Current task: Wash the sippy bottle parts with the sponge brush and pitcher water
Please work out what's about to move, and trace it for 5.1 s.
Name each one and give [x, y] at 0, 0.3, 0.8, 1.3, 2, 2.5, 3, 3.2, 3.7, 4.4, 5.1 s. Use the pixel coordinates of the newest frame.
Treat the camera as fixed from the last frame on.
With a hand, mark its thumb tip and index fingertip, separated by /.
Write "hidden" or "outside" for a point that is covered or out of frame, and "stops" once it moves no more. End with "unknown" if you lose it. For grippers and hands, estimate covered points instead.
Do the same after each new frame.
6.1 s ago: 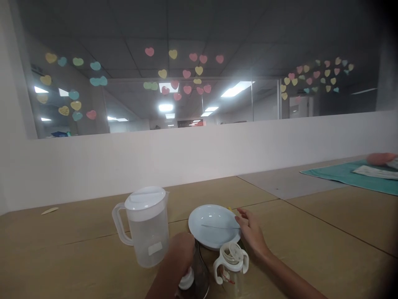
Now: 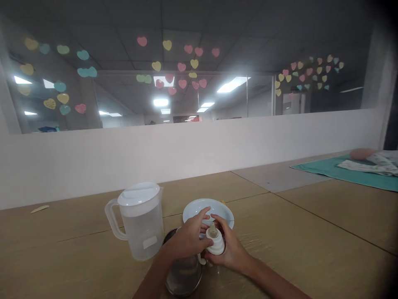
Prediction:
clear dome cap: [181, 237] [181, 237] hidden hidden hidden hidden hidden [183, 237] [217, 229] [214, 232] [214, 232]
left hand: [212, 246]/[212, 209] [223, 247]/[215, 208] [214, 247]/[218, 207] [216, 247]/[213, 211] [217, 244]/[213, 209] [222, 248]/[215, 211] unknown
right hand: [210, 253]/[211, 216] [209, 252]/[210, 215] [209, 253]/[209, 213] [210, 254]/[210, 214] [210, 252]/[210, 214] [211, 250]/[210, 214] [211, 252]/[209, 216] [210, 254]/[209, 217] [208, 258]/[214, 211] [209, 246]/[212, 218] [209, 244]/[212, 219]

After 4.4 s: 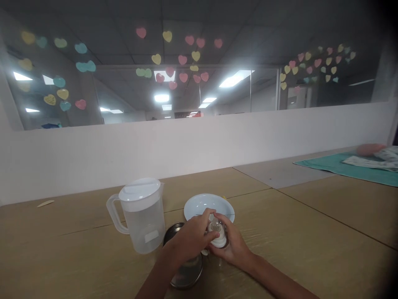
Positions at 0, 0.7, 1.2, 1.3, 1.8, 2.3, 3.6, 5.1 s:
clear dome cap: [215, 227] [215, 227] [216, 223] [216, 223] [218, 224] [231, 205] hidden hidden
left hand: [219, 233]/[218, 215] [219, 234]/[218, 215] [201, 242]/[194, 196] [206, 247]/[200, 200] [221, 253]/[219, 221] [222, 256]/[220, 212] [223, 253]/[218, 231] [218, 255]/[212, 202]
right hand: [210, 241]/[213, 214] [210, 239]/[213, 215] [228, 231]/[234, 201] [229, 227]/[234, 199] [218, 228]/[215, 212] [230, 214]/[236, 199] [214, 236]/[216, 228] [218, 243]/[211, 220]

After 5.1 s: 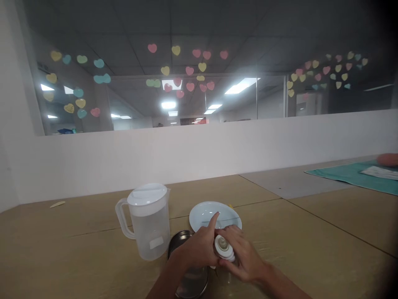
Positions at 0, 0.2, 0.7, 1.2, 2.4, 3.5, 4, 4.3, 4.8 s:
white screw collar with nipple: [224, 247] [232, 235] [250, 217] [243, 218] [239, 232] [233, 222] [233, 225] [229, 228] [220, 228]
left hand: [225, 267]/[218, 211] [227, 271]/[218, 212] [228, 272]/[221, 213] [229, 274]/[222, 215] [241, 244]/[238, 213] [203, 219]/[201, 209] [115, 196]/[117, 193] [128, 194]/[129, 193] [135, 191]/[137, 187]
right hand: [225, 254]/[217, 229] [227, 240]/[227, 224] [240, 216]/[253, 208] [237, 218]/[240, 209] [235, 235]/[237, 219] [229, 223]/[229, 223] [229, 224]/[229, 219] [230, 224]/[228, 224] [230, 222]/[230, 215]

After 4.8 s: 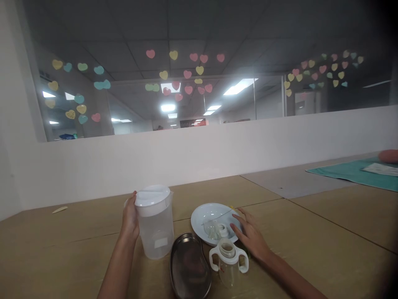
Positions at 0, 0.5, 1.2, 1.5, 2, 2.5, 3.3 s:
translucent lidded pitcher: [155, 222] [167, 219] [165, 218] stops
left hand: [136, 194]/[138, 191] [174, 197]/[169, 183] [178, 199]/[172, 182] [178, 199]/[173, 183] [179, 200]/[174, 183] [181, 202]/[176, 183] [161, 194]/[151, 182]

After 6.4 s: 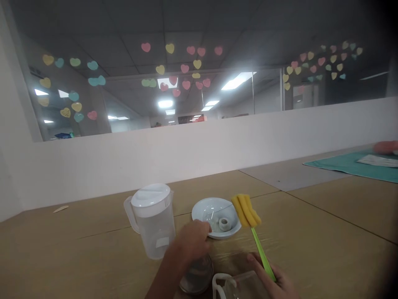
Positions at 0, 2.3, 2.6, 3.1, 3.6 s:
yellow sponge brush with green handle: hidden [256, 215] [253, 215] [248, 187] [246, 193]
left hand: [207, 243]/[211, 234] [238, 237]/[229, 231] [239, 242]/[229, 228] [216, 222]/[218, 227] [218, 225]/[211, 230]

